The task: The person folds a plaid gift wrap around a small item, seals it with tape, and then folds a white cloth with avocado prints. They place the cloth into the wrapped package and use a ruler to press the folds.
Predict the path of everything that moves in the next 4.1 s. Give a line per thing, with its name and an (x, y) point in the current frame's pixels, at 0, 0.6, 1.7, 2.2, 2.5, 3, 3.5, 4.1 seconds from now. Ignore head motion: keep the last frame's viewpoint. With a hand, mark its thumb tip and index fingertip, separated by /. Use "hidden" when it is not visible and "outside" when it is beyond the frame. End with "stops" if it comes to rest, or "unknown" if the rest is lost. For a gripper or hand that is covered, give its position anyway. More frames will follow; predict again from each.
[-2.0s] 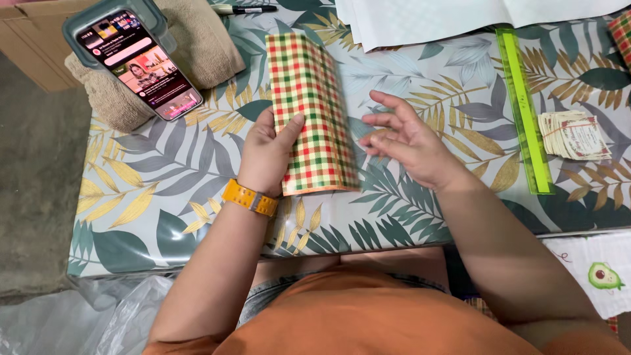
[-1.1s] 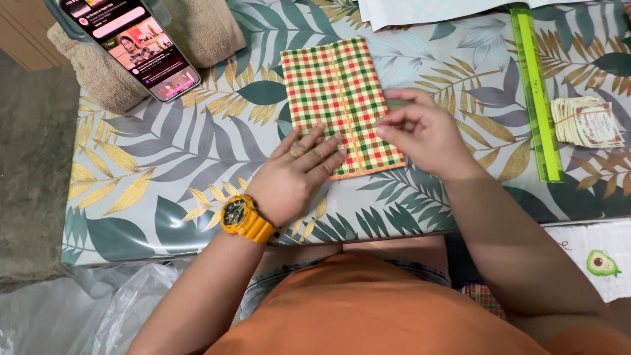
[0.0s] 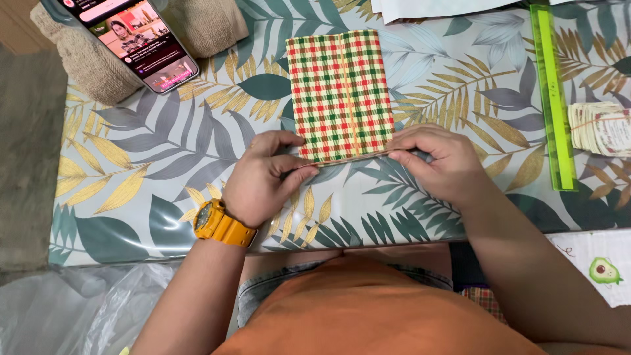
left hand: (312, 175)/(308, 164) (314, 172)/(296, 166) (310, 163)/(296, 166) (310, 158)/(292, 156) (315, 170)/(331, 153) (334, 199)/(348, 158) (300, 209)/(302, 170) (350, 210)/(345, 161)
right hand: (394, 156)/(392, 148) (395, 157)/(402, 148) (387, 146)/(398, 147) (386, 145)/(400, 149) (386, 151)/(373, 142) (377, 195)/(359, 156) (369, 196)/(358, 160) (390, 184)/(381, 167)

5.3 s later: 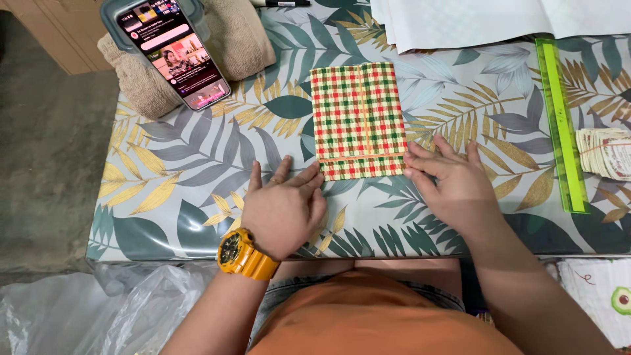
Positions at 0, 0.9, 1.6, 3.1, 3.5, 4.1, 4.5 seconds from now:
plaid gift wrap paper bag: (358, 120) (356, 114) (351, 119) (347, 123) (350, 128) (354, 133) (352, 134)
left hand: (317, 195)/(318, 177) (326, 174)/(323, 151) (338, 190)/(328, 174) (334, 181)/(336, 166) (311, 185)/(341, 166) (318, 188)/(346, 165) (309, 190)/(344, 167)
right hand: (407, 174)/(406, 162) (408, 163)/(408, 152) (383, 174)/(378, 157) (382, 184)/(371, 169) (365, 199)/(365, 186) (329, 208)/(342, 196) (330, 199)/(344, 193)

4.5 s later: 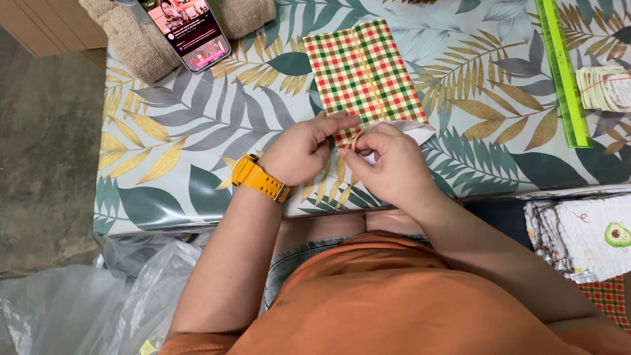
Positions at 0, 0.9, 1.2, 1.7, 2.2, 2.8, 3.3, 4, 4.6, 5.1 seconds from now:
left hand: (320, 150)/(357, 122) (343, 150)/(351, 130) (344, 147)/(345, 135) (344, 145)/(344, 136) (345, 146)/(345, 138) (342, 147)/(342, 140) (343, 151)/(345, 143) (347, 150)/(351, 132) (347, 161)/(343, 141) (345, 176)/(335, 153)
right hand: (344, 157)/(357, 151) (356, 158)/(371, 142) (361, 164)/(368, 154) (360, 162)/(361, 153) (361, 163)/(360, 155) (361, 163)/(359, 153) (361, 165)/(359, 155) (363, 166)/(361, 156) (364, 182)/(367, 167) (364, 178)/(371, 170)

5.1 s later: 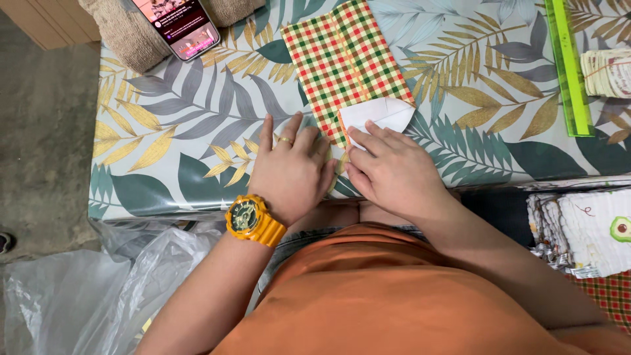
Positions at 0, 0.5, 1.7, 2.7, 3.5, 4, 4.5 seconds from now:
plaid gift wrap paper bag: (348, 74) (354, 69) (360, 64) stops
left hand: (332, 163)/(322, 141) (340, 162)/(345, 133) (398, 176)/(401, 121) (392, 180)/(402, 119) (397, 189)/(401, 125) (394, 192)/(405, 129) (389, 193)/(402, 143)
right hand: (351, 166)/(358, 158) (409, 123)/(405, 110) (416, 115)/(410, 105) (413, 115)/(408, 103) (412, 117)/(406, 106) (410, 126)/(405, 107) (406, 133)/(396, 105)

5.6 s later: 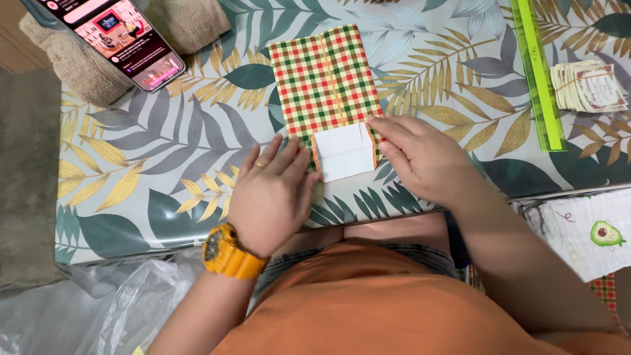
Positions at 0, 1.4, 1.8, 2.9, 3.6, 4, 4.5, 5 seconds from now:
plaid gift wrap paper bag: (327, 101) (369, 116) (337, 149) (337, 144) (339, 148) stops
left hand: (313, 177)/(306, 151) (312, 132)/(301, 128) (297, 114)/(303, 105) (310, 116)/(316, 100) (313, 104)/(301, 98) (313, 98)/(298, 99) (308, 96)/(296, 96) (310, 96)/(294, 97)
right hand: (382, 146)/(372, 120) (383, 180)/(404, 167) (373, 150)/(381, 138) (364, 111)/(360, 98) (368, 103)/(374, 99) (368, 100)/(376, 100) stops

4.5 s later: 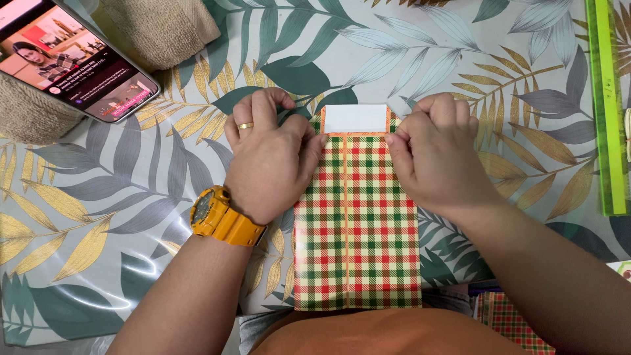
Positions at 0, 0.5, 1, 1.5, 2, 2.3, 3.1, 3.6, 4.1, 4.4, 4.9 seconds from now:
plaid gift wrap paper bag: (356, 207) (356, 207) (356, 205) (356, 204) (355, 204) (356, 206) (313, 169) (328, 151) (332, 125) (338, 130) (338, 132)
left hand: (322, 142)/(306, 140) (323, 141)/(303, 140) (319, 146)/(334, 136) (346, 182)/(340, 141) (327, 183)/(323, 148) (314, 185)/(312, 152) (376, 170)/(354, 122) (378, 196)/(386, 163) (338, 223)/(346, 190) (347, 232)/(346, 207) (333, 232)/(335, 208)
right hand: (389, 142)/(403, 142) (389, 141)/(403, 141) (390, 147)/(360, 135) (372, 171)/(359, 143) (402, 165)/(387, 151) (412, 162)/(399, 153) (437, 132)/(419, 121) (428, 143)/(403, 138) (409, 175)/(395, 169) (408, 203)/(391, 188) (401, 209)/(392, 189)

